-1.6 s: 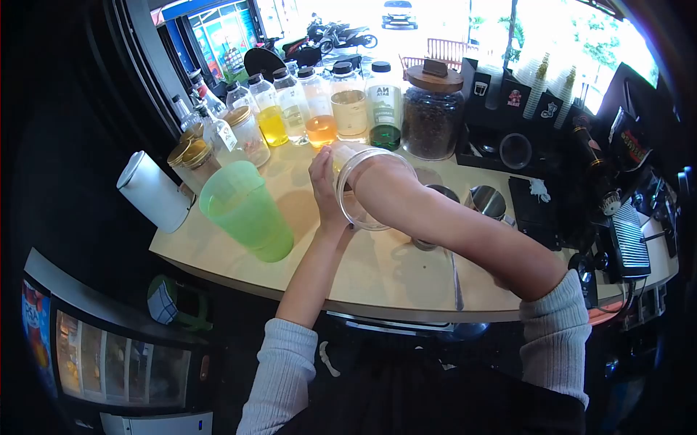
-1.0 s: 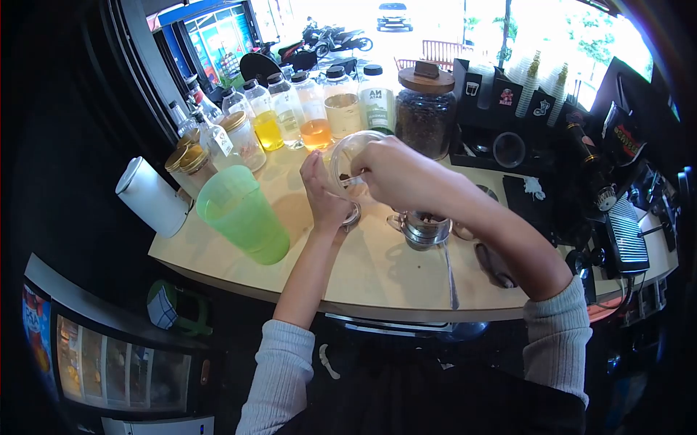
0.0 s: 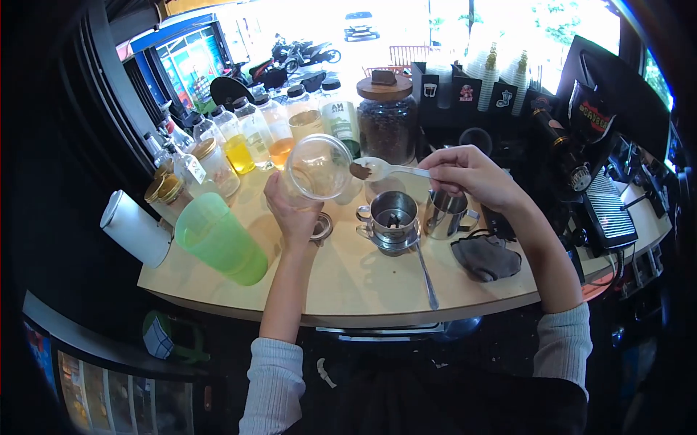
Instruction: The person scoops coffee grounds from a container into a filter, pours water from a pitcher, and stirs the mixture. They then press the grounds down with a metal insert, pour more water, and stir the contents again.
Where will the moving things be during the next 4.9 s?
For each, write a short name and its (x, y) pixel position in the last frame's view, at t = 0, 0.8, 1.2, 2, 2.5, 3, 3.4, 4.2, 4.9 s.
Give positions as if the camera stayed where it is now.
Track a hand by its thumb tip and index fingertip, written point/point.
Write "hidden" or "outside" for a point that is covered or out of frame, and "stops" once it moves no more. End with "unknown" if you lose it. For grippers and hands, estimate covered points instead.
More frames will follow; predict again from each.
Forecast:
clear plastic coffee jar: (313, 174) (313, 172) (313, 171) (311, 171) (320, 195) (321, 197) (322, 185) (324, 173) (313, 165)
short metal scooping spoon: (392, 170) (428, 199) (420, 215) (418, 205) (327, 186) hidden hidden (369, 166) (419, 210)
right hand: (431, 175)/(418, 175) (458, 205)/(448, 202) (456, 221)/(447, 216) (457, 216)/(445, 204) (359, 193)/(345, 182) (336, 211)/(328, 209) (341, 210)/(332, 207) (410, 167)/(396, 166) (460, 213)/(446, 206)

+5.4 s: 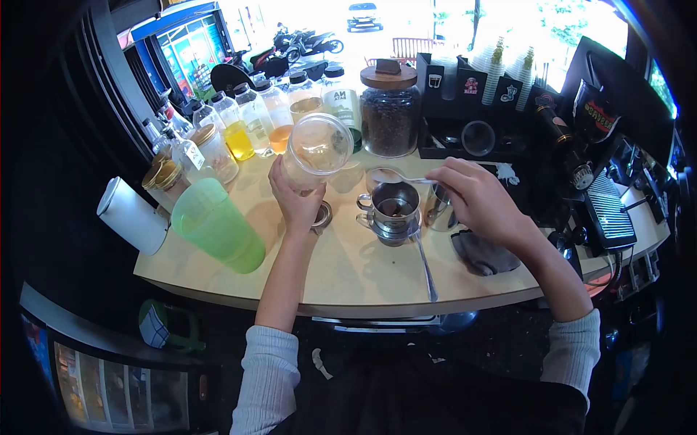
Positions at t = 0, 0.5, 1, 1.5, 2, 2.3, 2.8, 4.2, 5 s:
clear plastic coffee jar: (315, 152) (313, 152) (320, 158) (313, 145) (330, 149) stops
short metal scooping spoon: (406, 181) (420, 194) (329, 154) hidden hidden hidden hidden (326, 176) (326, 176)
steel water pitcher: (440, 207) (440, 207) (440, 207) (440, 207) (440, 207) (471, 203) (462, 148) (310, 85) (364, 83)
left hand: (323, 184)/(282, 156) (322, 184)/(280, 157) (327, 187)/(283, 157) (337, 184)/(295, 157) (354, 184)/(315, 158) (332, 178)/(300, 163) (353, 190)/(353, 189) (360, 201)/(357, 196) (358, 199)/(357, 194)
right hand: (452, 192)/(435, 179) (467, 200)/(445, 188) (373, 155)/(358, 144) (390, 152)/(381, 139) (476, 203)/(477, 201) (466, 207)/(469, 212) (480, 167)/(479, 179) (442, 160)/(459, 164) (431, 155)/(451, 159)

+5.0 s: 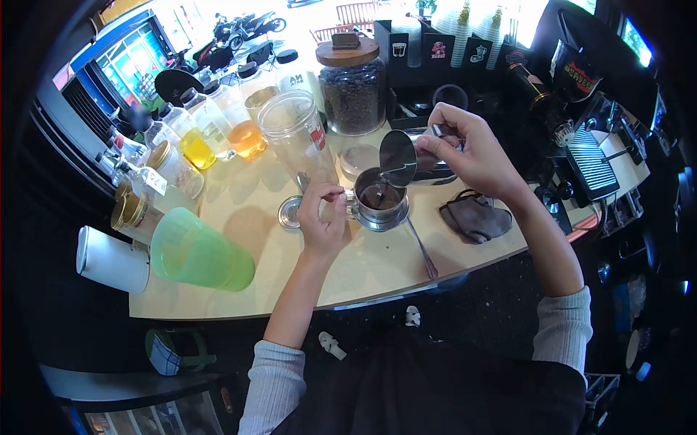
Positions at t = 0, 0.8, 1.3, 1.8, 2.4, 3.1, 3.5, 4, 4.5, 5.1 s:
steel water pitcher: (417, 158) (418, 149) (417, 152) (407, 150) (421, 155) (420, 156) (431, 154) (421, 163) stops
long metal stirring spoon: (420, 244) (420, 244) (420, 244) (420, 244) (420, 244) (420, 244) (420, 244) (420, 244) (420, 244) (439, 220)
right hand: (419, 142)/(440, 144) (424, 132)/(445, 135) (424, 136)/(447, 138) (410, 137)/(433, 135) (428, 140)/(450, 140) (425, 143)/(447, 140) (442, 128)/(453, 136) (444, 146)/(444, 154) (451, 205)/(441, 187) (442, 231)/(441, 227)

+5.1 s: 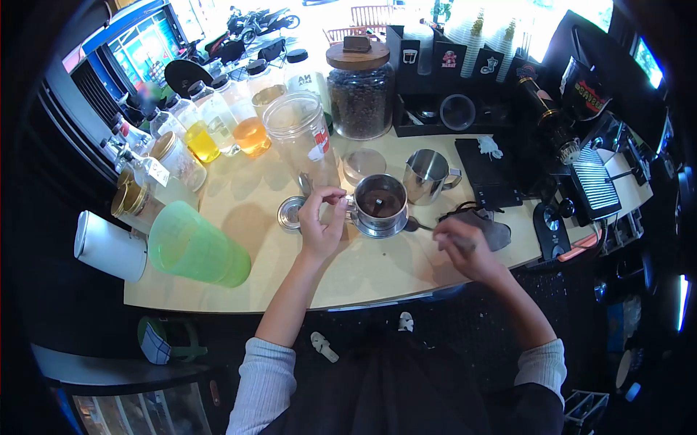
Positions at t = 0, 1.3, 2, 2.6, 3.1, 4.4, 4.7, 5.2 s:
long metal stirring spoon: (438, 232) (408, 215) (405, 207) (406, 209) (409, 208) (417, 228) (423, 230) (429, 222)
left hand: (342, 199)/(340, 193) (352, 200)/(353, 197) (353, 201)/(354, 196) (352, 201)/(353, 197) (352, 201)/(353, 197) (351, 189)/(357, 205) (353, 183)/(358, 196) (351, 176)/(356, 187)
right hand: (439, 242)/(439, 238) (412, 224)/(399, 208) (408, 212)/(399, 201) (407, 215)/(401, 206) (411, 216)/(405, 204) (421, 233)/(411, 220) (427, 236)/(417, 222) (426, 232)/(416, 215)

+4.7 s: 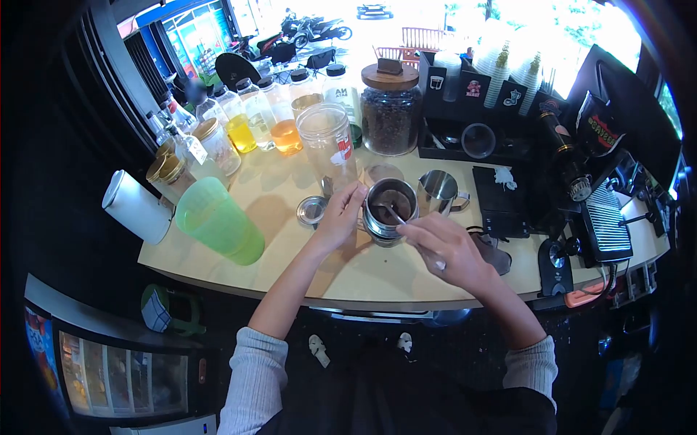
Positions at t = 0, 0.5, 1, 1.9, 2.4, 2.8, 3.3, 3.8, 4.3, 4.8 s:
steel drip coffee filter: (391, 207) (389, 204) (387, 202) (387, 200) (389, 203) (389, 201) (389, 194) stops
long metal stirring spoon: (412, 233) (417, 226) (418, 222) (426, 195) (427, 200) (442, 193) (427, 200) (440, 202) (416, 221) (414, 224)
left hand: (364, 188)/(368, 201) (364, 182)/(368, 193) (365, 181)/(358, 191) (371, 182)/(359, 188) (373, 185)/(364, 189) (372, 182)/(363, 189) (368, 180)/(363, 186) (362, 179)/(360, 187) (363, 177)/(362, 188) (364, 172)/(362, 182)
right hand: (420, 243)/(410, 227) (419, 239)/(410, 221) (417, 233)/(410, 220) (426, 196)/(418, 203) (428, 200)/(422, 208) (442, 190)/(435, 198) (424, 201)/(425, 199) (432, 208)/(431, 199) (413, 235)/(403, 214) (414, 235)/(404, 219)

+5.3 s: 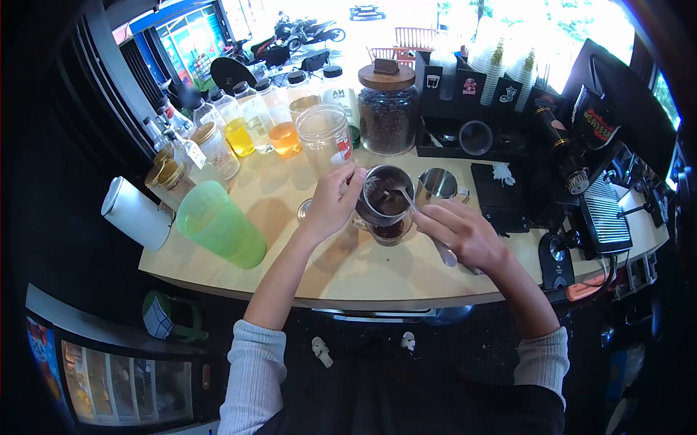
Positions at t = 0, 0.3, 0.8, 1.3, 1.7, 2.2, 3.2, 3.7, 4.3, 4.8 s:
steel drip coffee filter: (387, 194) (391, 193) (397, 192) (398, 190) (404, 195) (399, 191) (396, 192) (395, 197) stops
long metal stirring spoon: (423, 221) (421, 224) (422, 219) (431, 221) (423, 230) (427, 225) (424, 217) (433, 208) (436, 196) (438, 197)
left hand: (364, 172)/(356, 186) (371, 172)/(359, 185) (378, 175)/(369, 185) (374, 174)/(367, 184) (380, 177)/(371, 190) (375, 177)/(369, 188) (369, 176)/(368, 186) (372, 177)/(369, 185) (377, 182)/(374, 186) (377, 183)/(374, 187)
right hand: (429, 237)/(413, 215) (429, 239)/(415, 217) (430, 237)/(420, 216) (434, 238)/(427, 218) (429, 242)/(420, 219) (431, 236)/(423, 213) (421, 241)/(409, 220) (431, 220)/(422, 212) (433, 195)/(425, 204) (433, 198)/(424, 206)

